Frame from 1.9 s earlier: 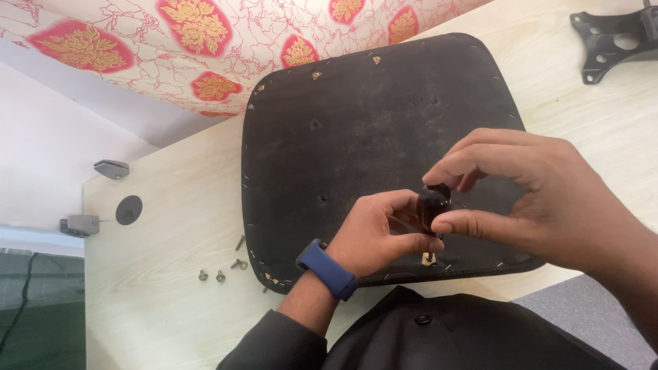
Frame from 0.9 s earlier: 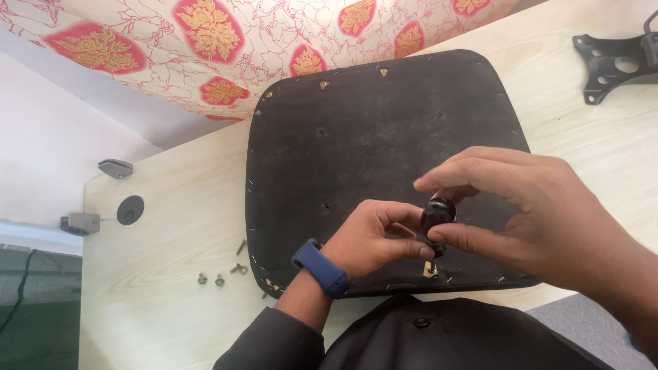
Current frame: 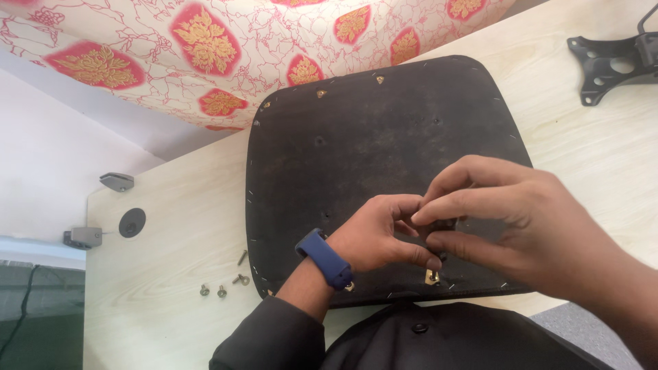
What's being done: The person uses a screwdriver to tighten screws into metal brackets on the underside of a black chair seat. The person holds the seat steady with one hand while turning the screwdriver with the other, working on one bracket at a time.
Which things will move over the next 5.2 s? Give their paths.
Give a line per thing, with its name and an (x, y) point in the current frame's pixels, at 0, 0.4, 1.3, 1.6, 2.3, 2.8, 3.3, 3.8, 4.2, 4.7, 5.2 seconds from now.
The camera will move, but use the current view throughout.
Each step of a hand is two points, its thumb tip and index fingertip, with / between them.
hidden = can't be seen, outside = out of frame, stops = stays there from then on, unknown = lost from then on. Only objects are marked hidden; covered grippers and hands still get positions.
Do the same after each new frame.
left hand: (435, 262)/(447, 226) (424, 261)/(433, 231) (432, 253)/(444, 217) (432, 262)/(440, 230) (436, 262)/(442, 227) (435, 258)/(444, 227) (436, 253)/(448, 227) (439, 255)/(447, 229) (436, 256)/(443, 226) (440, 259)/(450, 232) (442, 264)/(453, 238)
right hand: (436, 246)/(419, 221) (433, 261)/(417, 207) (437, 231)/(430, 210) (435, 236)/(428, 215) (433, 257)/(429, 216) (450, 235)/(433, 206) (451, 244)/(435, 216) (444, 249)/(432, 208) (456, 236)/(442, 210) (452, 246)/(438, 222) (455, 247)/(445, 213)

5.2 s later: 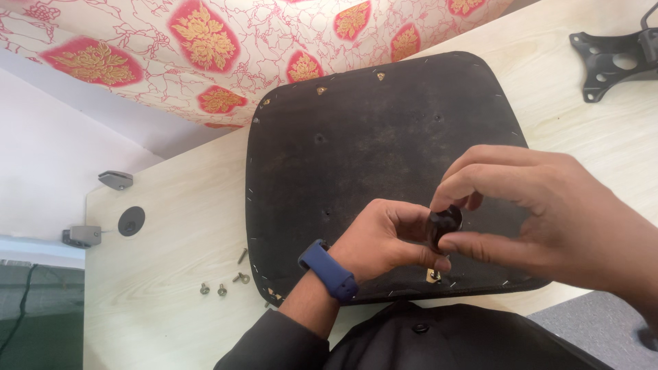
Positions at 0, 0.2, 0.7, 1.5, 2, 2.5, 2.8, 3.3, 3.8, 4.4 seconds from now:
left hand: (442, 264)/(453, 238) (440, 261)/(455, 226) (441, 256)/(451, 225) (435, 258)/(446, 229) (433, 265)/(446, 232) (439, 265)/(451, 229) (440, 264)/(448, 232) (439, 262)/(451, 224) (439, 262)/(452, 228) (435, 264)/(446, 229)
right hand: (455, 247)/(445, 213) (458, 236)/(441, 214) (451, 247)/(447, 205) (456, 245)/(448, 204) (457, 246)/(447, 208) (457, 243)/(440, 211) (457, 254)/(444, 214) (456, 247)/(437, 220) stops

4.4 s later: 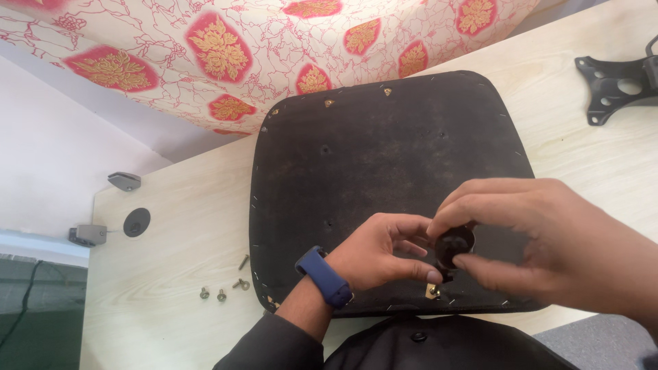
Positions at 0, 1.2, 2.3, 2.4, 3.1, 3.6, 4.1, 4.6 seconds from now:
black-handled screwdriver: (450, 252) (444, 248) (444, 251) (446, 247) (436, 247) (447, 261) (460, 256) (442, 255)
left hand: (437, 280)/(449, 246) (433, 276)/(447, 244) (432, 270)/(447, 240) (434, 272)/(446, 242) (440, 276)/(450, 226) (456, 280)/(453, 264) (459, 271)/(442, 276) (455, 279)/(439, 275)
right hand: (457, 268)/(438, 236) (457, 261)/(436, 238) (454, 266)/(434, 241) (448, 267)/(433, 231) (436, 254)/(423, 235) (410, 295)/(437, 272) (414, 244)/(465, 272) (398, 254)/(454, 271)

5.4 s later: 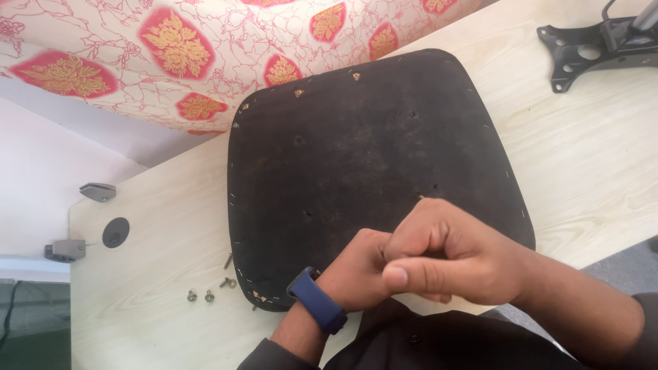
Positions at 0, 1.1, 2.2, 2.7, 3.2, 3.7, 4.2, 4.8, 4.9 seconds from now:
black-handled screwdriver: (434, 256) (429, 222) (425, 235) (422, 233) (427, 243) (431, 255) (437, 268) (439, 227) (445, 230)
metal screw: hidden hidden hidden hidden hidden hidden hidden (398, 247) (374, 235)
left hand: (436, 283)/(436, 277) (429, 272)/(430, 258) (429, 271)/(428, 264) (426, 269)/(425, 260) (426, 267)/(423, 251) (433, 275)/(432, 258) (427, 285)/(427, 270) (391, 246)/(390, 244) (367, 235)/(371, 232)
right hand: (392, 276)/(451, 297) (399, 226)/(411, 250) (370, 237)/(416, 271) (380, 241)/(405, 262) (367, 242)/(393, 265) (362, 259)/(396, 283) (384, 228)/(409, 254) (422, 171)/(441, 207) (420, 173)/(441, 206)

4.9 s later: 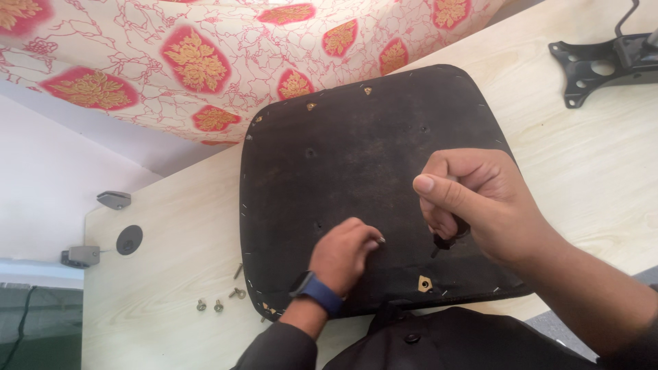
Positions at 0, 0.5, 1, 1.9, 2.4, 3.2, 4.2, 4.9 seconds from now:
black-handled screwdriver: (448, 234) (428, 235) (427, 239) (441, 234) (427, 218) (429, 185) (441, 194) (457, 186)
black chair seat: (383, 190) (383, 190) (383, 190) (373, 195) (398, 197) (444, 195) (442, 187) (430, 191)
metal screw: (380, 241) (247, 247) (220, 273) hidden hidden (230, 274) stops
left hand: (374, 241)/(377, 238) (244, 250)/(244, 245) (220, 273)/(216, 274) (241, 236)/(234, 234) (285, 239)/(258, 232) (325, 221)/(283, 201) (321, 215)/(284, 201) (311, 208)/(262, 175)
right hand: (424, 179)/(445, 211) (403, 186)/(415, 210) (400, 194)/(409, 216) (412, 228)/(417, 242) (392, 223)/(404, 228) (413, 197)/(413, 165) (430, 212)/(433, 182) (441, 197)/(445, 173)

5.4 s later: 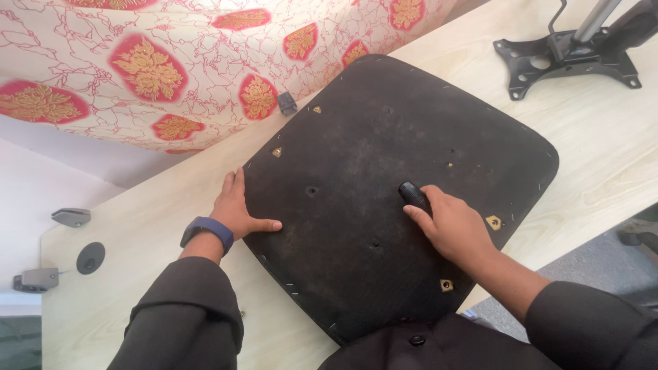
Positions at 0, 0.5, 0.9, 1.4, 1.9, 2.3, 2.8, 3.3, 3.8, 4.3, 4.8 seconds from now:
black-handled screwdriver: (416, 200) (419, 186) (427, 167) (431, 155) (370, 166) (311, 203) (313, 200) (307, 199) (308, 201) (301, 208) (301, 200)
black chair seat: (391, 193) (393, 193) (389, 193) (395, 196) (411, 200) (405, 203) stops
left hand: (280, 229)/(234, 166) (287, 235)/(238, 177) (288, 246)/(239, 224) (267, 249)/(241, 228) (316, 295)/(290, 283) (319, 284)/(273, 232) (311, 245)/(314, 240) (313, 247)/(317, 242) (314, 246)/(317, 239) stops
right hand: (409, 206)/(424, 194) (412, 193)/(428, 181) (419, 175)/(434, 160) (422, 163)/(438, 152) (355, 167)/(360, 152) (302, 219)/(305, 193) (293, 226)/(295, 195) (288, 225)/(290, 193) (286, 229)/(293, 192) (283, 240)/(288, 204) (281, 226)/(295, 194)

